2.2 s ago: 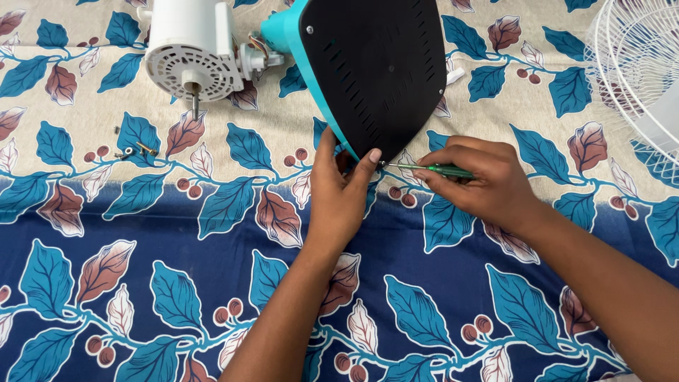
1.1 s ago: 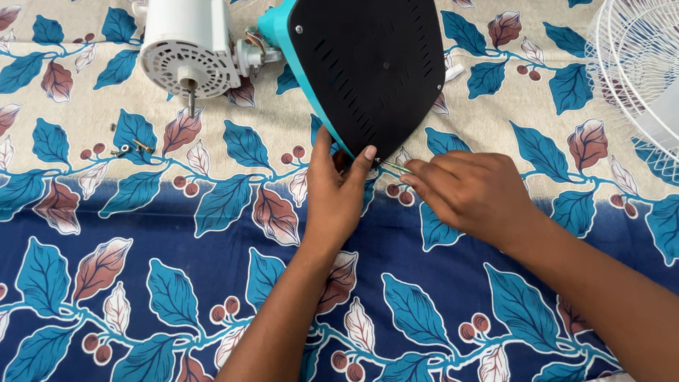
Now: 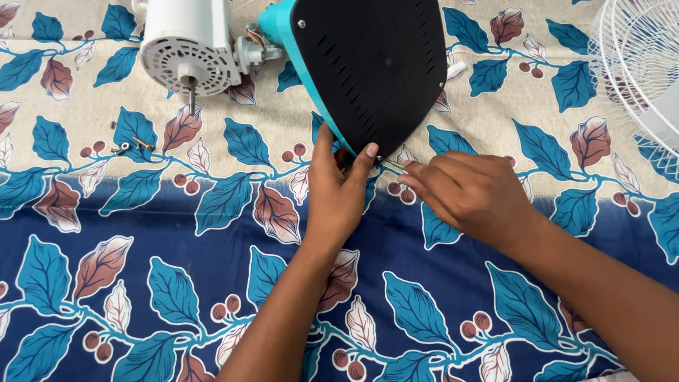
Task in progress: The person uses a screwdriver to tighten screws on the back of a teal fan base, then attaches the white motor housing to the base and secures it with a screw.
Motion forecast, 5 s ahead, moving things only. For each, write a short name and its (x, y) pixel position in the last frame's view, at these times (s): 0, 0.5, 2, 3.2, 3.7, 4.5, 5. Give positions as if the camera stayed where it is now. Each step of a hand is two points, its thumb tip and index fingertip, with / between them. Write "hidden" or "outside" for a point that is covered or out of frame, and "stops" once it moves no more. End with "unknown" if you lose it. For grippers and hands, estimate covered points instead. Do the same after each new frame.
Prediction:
green-handled screwdriver: (404, 169) (406, 166) (406, 169) (404, 165) (404, 168) (417, 169) (425, 165)
right hand: (406, 185)/(415, 169) (411, 180)/(412, 166) (407, 180)/(415, 170) (413, 181)/(408, 165) (407, 179)/(406, 167) (414, 179)/(412, 165) (417, 178)/(416, 153)

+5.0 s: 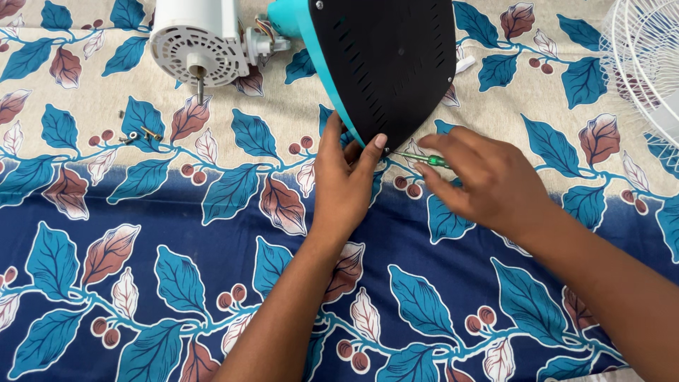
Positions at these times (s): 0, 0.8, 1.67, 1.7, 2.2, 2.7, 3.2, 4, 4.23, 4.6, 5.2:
green-handled screwdriver: (434, 160) (431, 151) (427, 157) (429, 159) (423, 164) (423, 170) (424, 153) (427, 152) (428, 156) (422, 170) (422, 167)
right hand: (425, 174)/(426, 148) (458, 157)/(445, 147) (429, 172)/(435, 150) (429, 174)/(431, 150) (423, 183)/(422, 155) (414, 178)/(434, 170) (441, 170)/(441, 152) (458, 162)/(448, 144) (443, 169)/(454, 153) (420, 181)/(461, 193) (423, 178)/(422, 162)

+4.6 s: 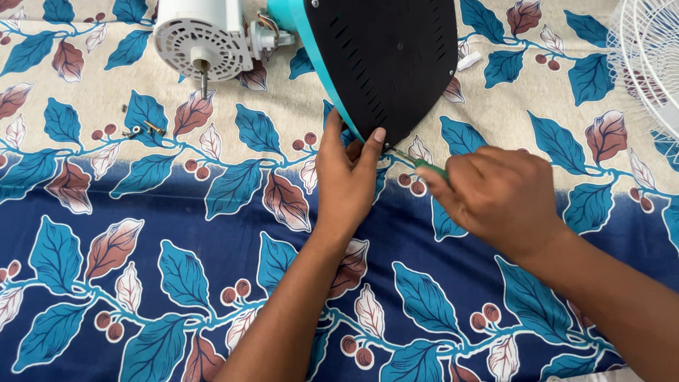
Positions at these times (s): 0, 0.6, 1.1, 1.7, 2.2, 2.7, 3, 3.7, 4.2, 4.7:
green-handled screwdriver: (428, 167) (427, 163) (426, 161) (418, 155) (415, 163) (418, 170) (419, 168) (411, 167) (413, 172) (406, 170)
right hand: (425, 177)/(467, 189) (428, 174)/(427, 158) (429, 170)/(426, 156) (438, 170)/(425, 149) (427, 176)/(422, 162) (419, 174)/(419, 170) (426, 183)/(423, 166) (413, 165)/(409, 180) (420, 188)/(416, 170) (412, 179)/(411, 176)

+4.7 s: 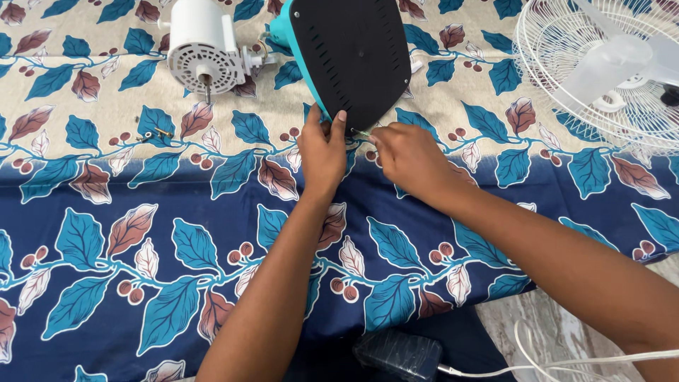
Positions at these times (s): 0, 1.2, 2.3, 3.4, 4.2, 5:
teal fan base with black bottom plate: (344, 53) (345, 53) (354, 24) (354, 24) (343, 32) (340, 37)
green-handled screwdriver: (369, 136) (364, 136) (428, 68) (426, 69) (443, 88) (431, 88)
left hand: (342, 112)/(333, 101) (342, 111)/(332, 103) (378, 92)/(373, 81) (475, 303)/(475, 272) (344, 92)/(298, 66) (343, 100)/(324, 82)
right hand: (374, 141)/(374, 141) (372, 153)/(374, 138) (431, 69)/(426, 69) (429, 70)/(424, 71) (428, 86)/(433, 86) (427, 90)/(427, 84)

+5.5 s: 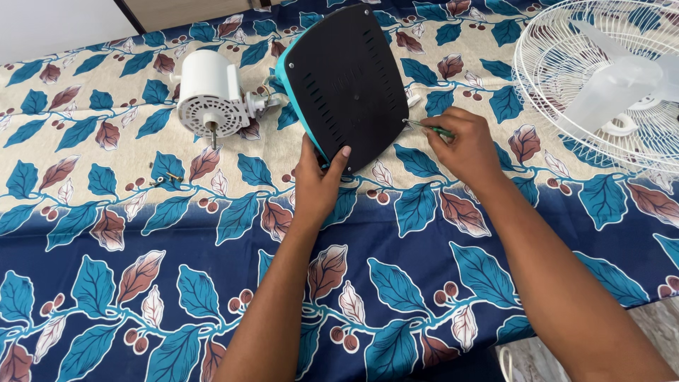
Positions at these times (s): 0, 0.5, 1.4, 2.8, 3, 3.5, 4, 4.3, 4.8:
teal fan base with black bottom plate: (342, 87) (341, 86) (350, 101) (361, 139) (361, 138) (362, 138) stops
green-handled screwdriver: (433, 128) (425, 129) (427, 115) (351, 120) (344, 116) (344, 108) (407, 78) (460, 57) (453, 66)
left hand: (347, 147)/(328, 129) (347, 147)/(326, 123) (348, 153)/(332, 131) (333, 146)/(293, 98) (333, 145)/(293, 94) (332, 143)/(293, 90) (330, 146)/(293, 96) (332, 147)/(296, 101) (332, 150)/(297, 106)
right hand: (428, 133)/(425, 123) (422, 131)/(419, 124) (427, 113)/(428, 115) (363, 134)/(353, 108) (363, 133)/(350, 109) (351, 123)/(351, 103) (420, 93)/(410, 67) (467, 63)/(459, 50) (450, 69)/(444, 59)

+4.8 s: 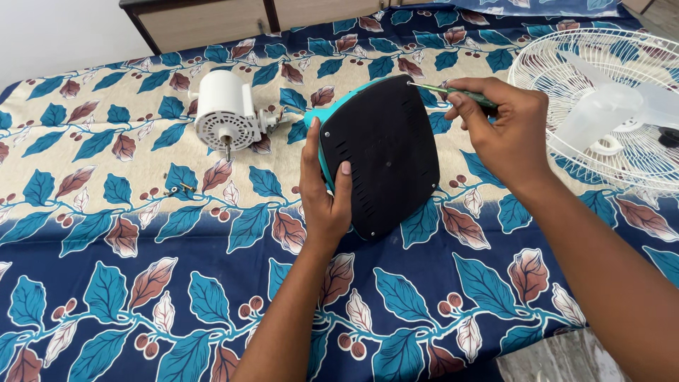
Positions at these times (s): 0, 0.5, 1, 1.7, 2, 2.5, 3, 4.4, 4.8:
teal fan base with black bottom plate: (377, 154) (378, 153) (377, 152) (378, 146) (388, 132) (344, 107) (352, 111) stops
green-handled screwdriver: (456, 93) (451, 93) (439, 84) (437, 94) (449, 108) (384, 193) (384, 195) (378, 198) (383, 197)
left hand: (345, 165)/(315, 124) (353, 165)/(313, 116) (353, 163)/(319, 112) (359, 163)/(312, 114) (396, 186)/(356, 140) (330, 155)/(324, 140) (336, 156)/(327, 141) (337, 156)/(317, 149) (336, 157)/(318, 150)
right hand: (454, 96)/(448, 88) (442, 101)/(447, 88) (440, 92)/(443, 84) (445, 95)/(436, 112) (448, 115)/(439, 127) (380, 198)/(376, 186) (376, 203)/(374, 192) (364, 199)/(365, 192) (367, 191)/(369, 197)

